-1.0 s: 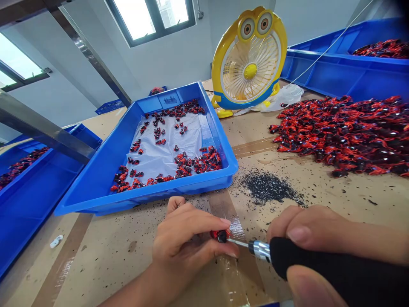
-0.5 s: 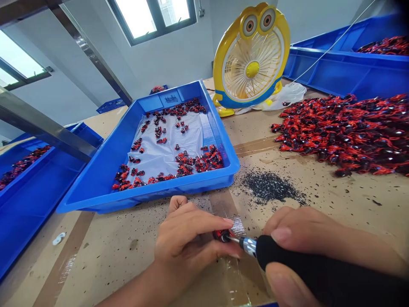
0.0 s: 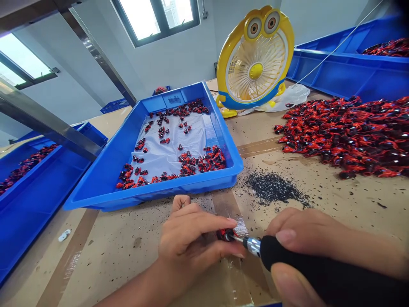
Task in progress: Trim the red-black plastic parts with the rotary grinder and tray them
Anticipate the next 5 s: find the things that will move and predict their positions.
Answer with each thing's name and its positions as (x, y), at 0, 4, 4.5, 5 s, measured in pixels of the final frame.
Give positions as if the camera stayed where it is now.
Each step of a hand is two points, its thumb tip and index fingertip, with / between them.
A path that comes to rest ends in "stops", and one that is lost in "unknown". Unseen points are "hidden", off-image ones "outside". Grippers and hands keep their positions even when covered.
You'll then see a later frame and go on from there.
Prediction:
black-handled rotary grinder: hidden (330, 257) (320, 267) (325, 274)
left hand: (250, 250)/(237, 227) (260, 244)/(232, 230) (262, 259)/(237, 235) (260, 252)/(237, 233)

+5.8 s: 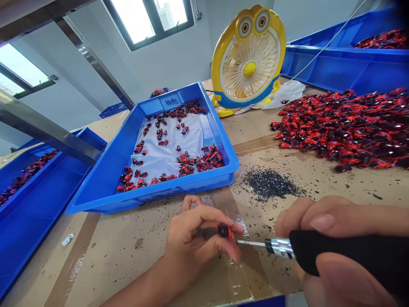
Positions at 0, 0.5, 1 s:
black-handled rotary grinder: (332, 252) (319, 242) (305, 244)
left hand: (249, 255)/(231, 226) (253, 241)/(222, 220) (244, 226)/(227, 224)
right hand: (304, 257)/(313, 234) (294, 242)/(302, 224) (245, 232)/(268, 216)

